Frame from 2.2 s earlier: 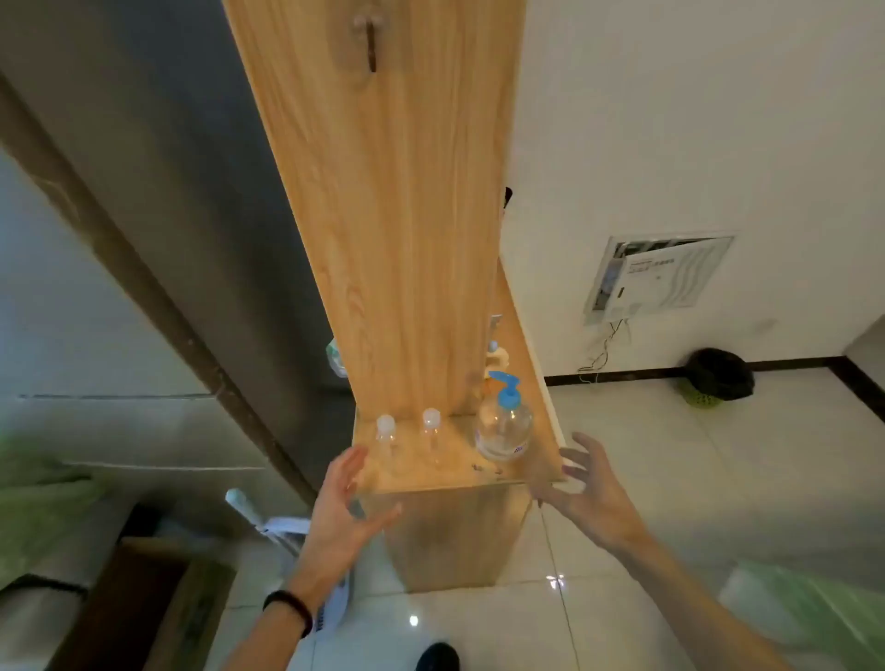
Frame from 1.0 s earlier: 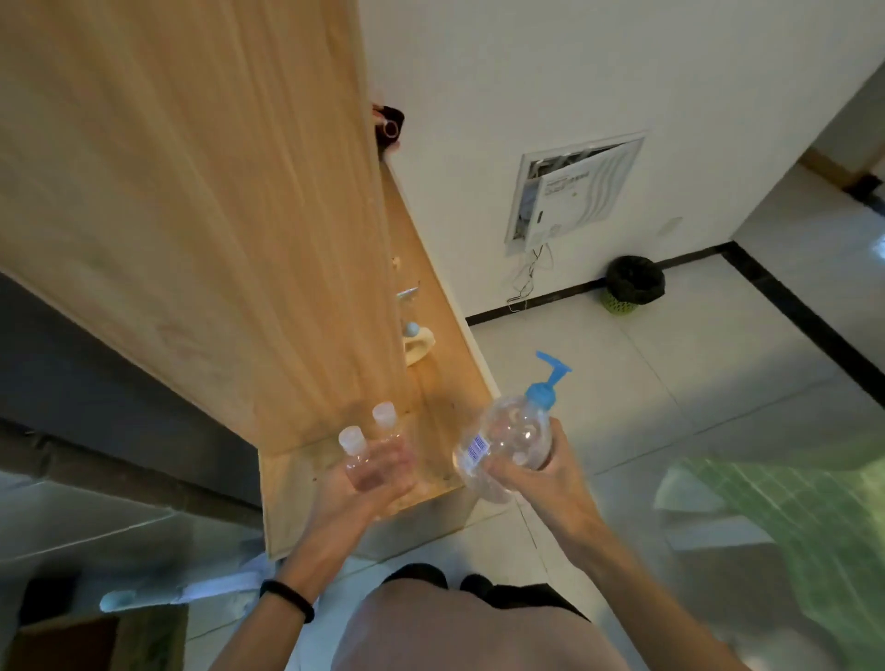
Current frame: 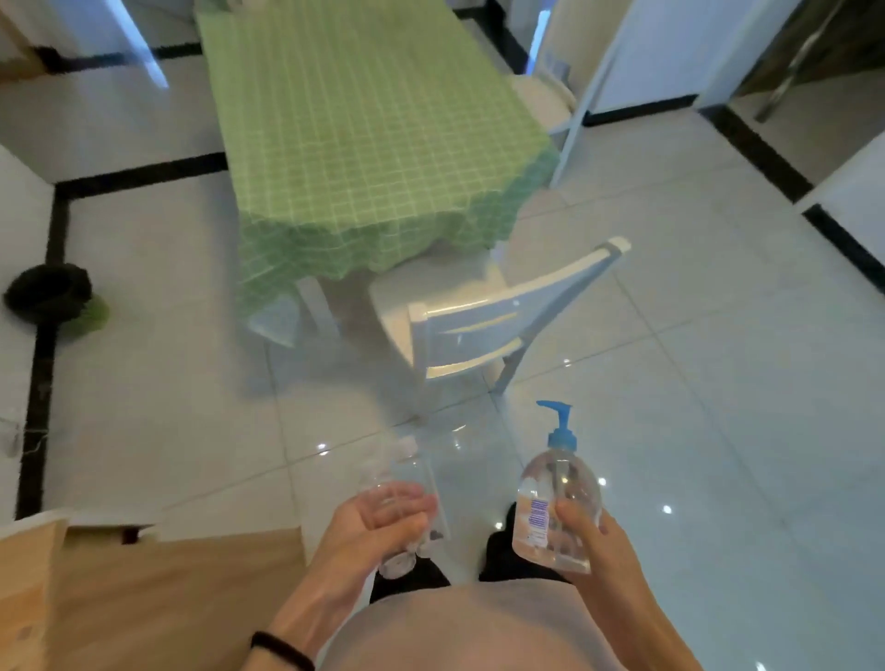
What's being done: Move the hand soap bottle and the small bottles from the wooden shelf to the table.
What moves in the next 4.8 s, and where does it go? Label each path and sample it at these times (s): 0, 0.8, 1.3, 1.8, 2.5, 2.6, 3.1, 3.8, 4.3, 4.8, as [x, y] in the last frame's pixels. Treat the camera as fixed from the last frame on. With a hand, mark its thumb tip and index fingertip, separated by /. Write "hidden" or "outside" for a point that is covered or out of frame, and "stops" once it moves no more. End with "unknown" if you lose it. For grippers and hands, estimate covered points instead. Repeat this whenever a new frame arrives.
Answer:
clear hand soap bottle with blue pump: [557, 501] [854, 417] [841, 211] [768, 105] [631, 8] outside outside outside outside outside
small clear plastic bottle: [387, 526] [707, 356] [716, 201] [695, 113] [580, 38] [555, 37] [496, 7] [438, 8] [420, 16] [422, 17]
small clear plastic bottle: [419, 498] [751, 359] [750, 192] [718, 98] [587, 17] [564, 16] outside outside outside outside
small translucent white bottle cap: hidden [712, 324] [718, 170] [634, 100] [549, 30] [539, 22] outside [425, 3] [408, 11] [415, 11]
small translucent white bottle cap: [407, 447] [759, 319] [757, 161] [716, 72] outside outside outside outside outside outside
left hand: [427, 534]/[418, 503] [743, 388]/[726, 376] [749, 216]/[733, 216] [724, 113]/[697, 126] [595, 34]/[579, 42] [571, 38]/[561, 39] outside/[495, 11] outside/[430, 17] [426, 10]/[412, 18] [426, 14]/[412, 14]
right hand: [551, 511]/[538, 486] [840, 412]/[829, 415] [826, 204]/[815, 223] [757, 107]/[754, 116] [624, 16]/[623, 19] [604, 8]/[603, 6] outside outside outside outside

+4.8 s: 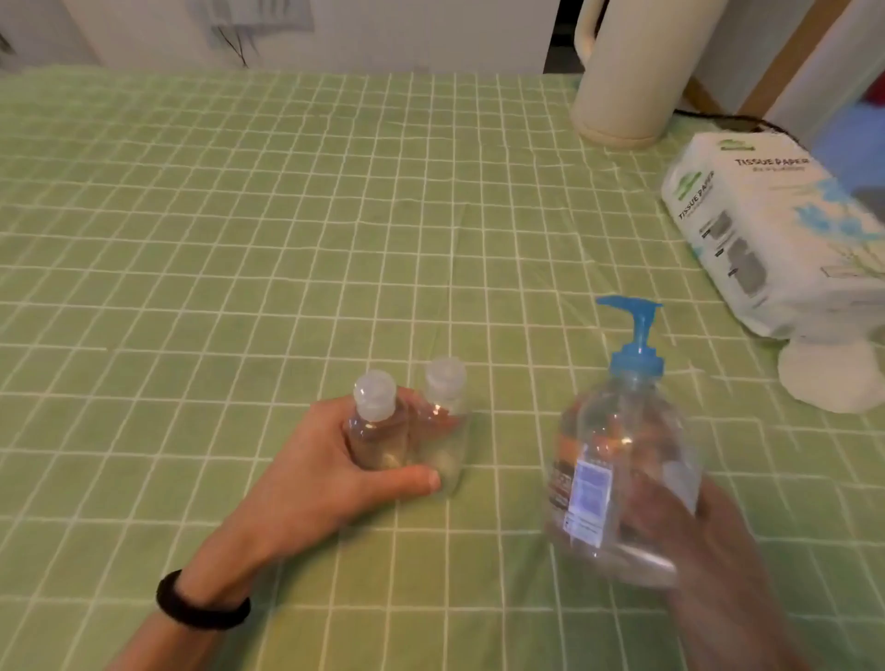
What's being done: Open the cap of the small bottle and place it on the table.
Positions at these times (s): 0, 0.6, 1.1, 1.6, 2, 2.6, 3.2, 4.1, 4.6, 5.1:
clear hand soap bottle with blue pump: [622, 468] outside [573, 385] [528, 223] [533, 229] [541, 238] stops
small clear plastic bottle: [379, 437] [377, 486] [382, 346] [393, 257] [393, 260] [370, 288] [415, 399] [429, 411] stops
small clear plastic bottle: [441, 429] [441, 498] [433, 346] [438, 255] [437, 264] [435, 273] stops
small translucent white bottle cap: [375, 393] [374, 437] [379, 303] [390, 220] [392, 221] [363, 242] [488, 360] [503, 377] [494, 369] [499, 368]
small translucent white bottle cap: [445, 378] [447, 458] [436, 300] [440, 209] [440, 222] stops
left hand: [441, 481]/[442, 411] [434, 508]/[435, 437] [430, 381]/[433, 332] [440, 300]/[446, 253] [440, 309]/[436, 238] [403, 329]/[382, 286] [462, 436]/[448, 366] [447, 436]/[437, 393] [436, 410]/[435, 379] [432, 405]/[433, 376]
right hand: [634, 507]/[594, 422] [547, 629]/[602, 469] [493, 406]/[561, 299] [490, 309]/[530, 221] [488, 307]/[529, 218] [541, 318]/[584, 277] [465, 387]/[470, 356] [487, 376]/[488, 392] [501, 372]/[506, 337] [514, 369]/[522, 334]

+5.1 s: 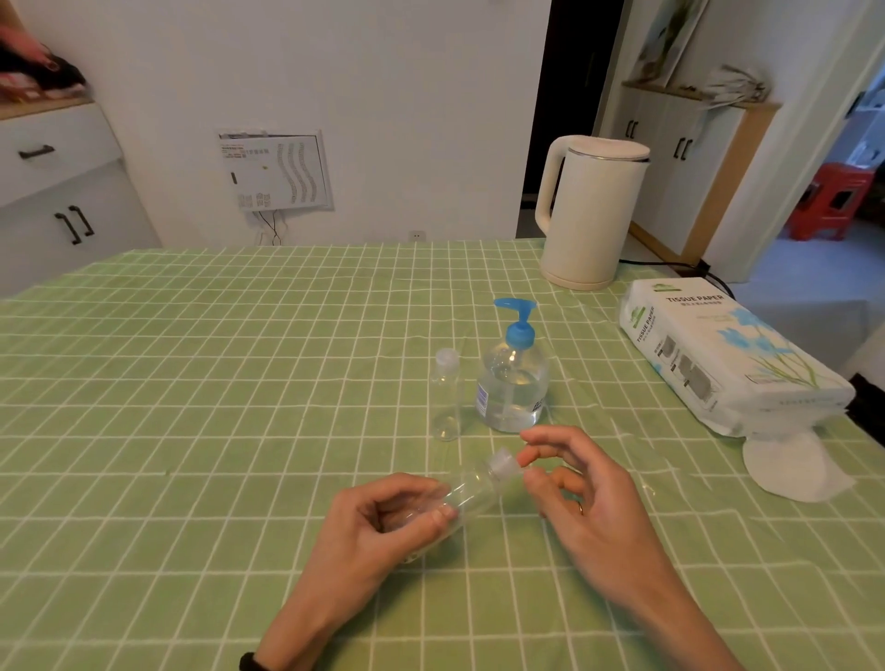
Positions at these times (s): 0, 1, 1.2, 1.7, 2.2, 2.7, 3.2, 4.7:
small clear plastic bottle: [451, 502] [453, 509] [459, 505] [356, 418] [303, 418] stops
small clear plastic bottle: [445, 396] [445, 396] [445, 396] [445, 396] [445, 396] [445, 396] [445, 400] [444, 496]
small translucent white bottle cap: [503, 466] [511, 481] [518, 476] [591, 425] stops
small translucent white bottle cap: [447, 360] [447, 360] [447, 360] [447, 360] [447, 360] [447, 360] [450, 359] [505, 469]
left hand: [453, 504]/[450, 482] [458, 524]/[457, 491] [459, 516]/[459, 493] [358, 456]/[365, 406] [310, 445]/[311, 404] [277, 443]/[252, 416] [393, 490]/[371, 442] [447, 537]/[438, 476]
right hand: [516, 471]/[519, 440] [506, 470]/[504, 455] [512, 478]/[509, 468] [578, 424]/[586, 416] [587, 429]/[588, 405] [540, 376]/[544, 378] [439, 358]/[451, 356] [496, 476]/[505, 437]

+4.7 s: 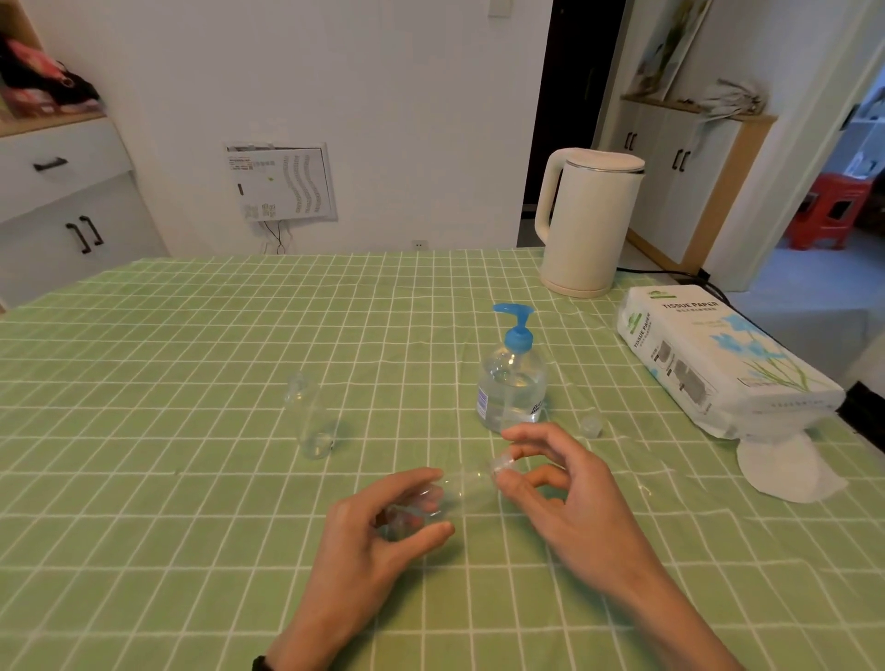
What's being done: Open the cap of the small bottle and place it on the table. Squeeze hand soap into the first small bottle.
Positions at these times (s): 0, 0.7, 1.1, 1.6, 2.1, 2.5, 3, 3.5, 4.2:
clear hand soap bottle with blue pump: [513, 383] [513, 383] [513, 383] [513, 383] [513, 383] [513, 383] [511, 378] [513, 451] [513, 457]
small clear plastic bottle: [445, 494] [443, 496] [444, 496] [443, 491] [416, 464] [408, 468] [406, 454] [411, 454] [433, 413]
small translucent white bottle cap: [503, 466] [505, 464] [505, 465] [515, 454] [618, 437] [619, 433] hidden hidden hidden
left hand: [447, 533]/[439, 475] [447, 534]/[437, 474] [445, 532]/[436, 473] [447, 528]/[441, 474] [423, 506]/[419, 445] [419, 510]/[413, 455] [414, 495]/[401, 447] [414, 492]/[402, 446] [436, 446]/[421, 396]
right hand: [495, 474]/[503, 436] [506, 480]/[511, 428] [505, 470]/[508, 427] [510, 462]/[506, 441] [608, 439]/[619, 431] [588, 436]/[619, 401] [482, 397]/[507, 347] [484, 478]/[504, 399] [503, 304]/[479, 331]

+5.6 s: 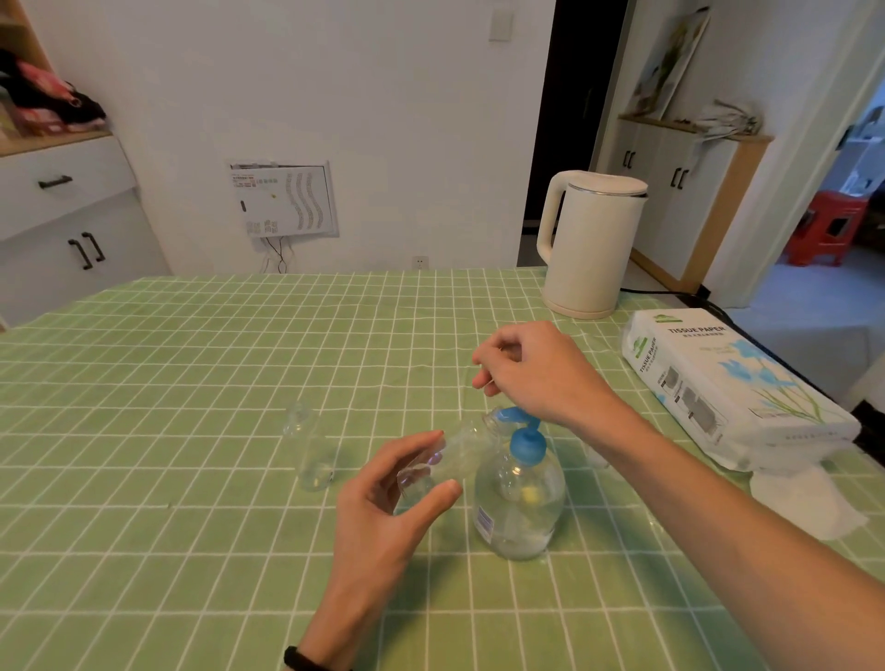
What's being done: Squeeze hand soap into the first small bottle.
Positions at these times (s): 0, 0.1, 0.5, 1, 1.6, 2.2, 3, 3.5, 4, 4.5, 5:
right hand: [481, 347]/[473, 370] [477, 341]/[466, 363] [487, 363]/[464, 388] [486, 343]/[485, 367] [484, 344]/[483, 369] [487, 366]/[487, 387] [481, 357]/[490, 389] [486, 373]/[479, 392] [489, 358]/[484, 377] [483, 342]/[474, 351] [493, 361]/[475, 373]

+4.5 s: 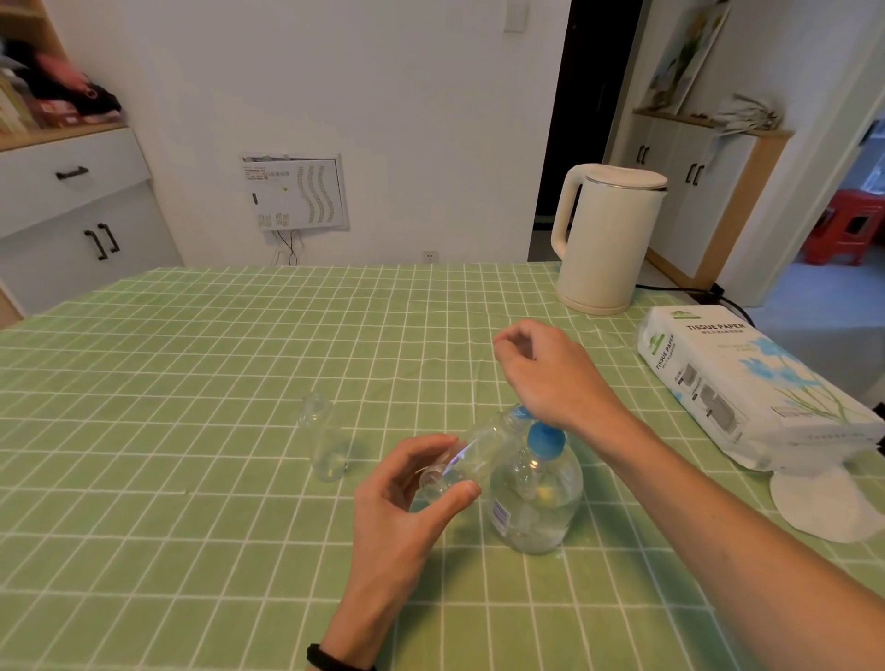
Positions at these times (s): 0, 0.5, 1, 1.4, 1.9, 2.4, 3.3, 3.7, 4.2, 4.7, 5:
right hand: [501, 335]/[491, 344] [510, 354]/[491, 366] [509, 346]/[492, 360] [505, 346]/[491, 360] [508, 355]/[491, 370] [505, 343]/[495, 363] [506, 356]/[489, 371] [500, 340]/[493, 361] [507, 351]/[491, 368] [510, 355]/[489, 339] [507, 355]/[485, 350]

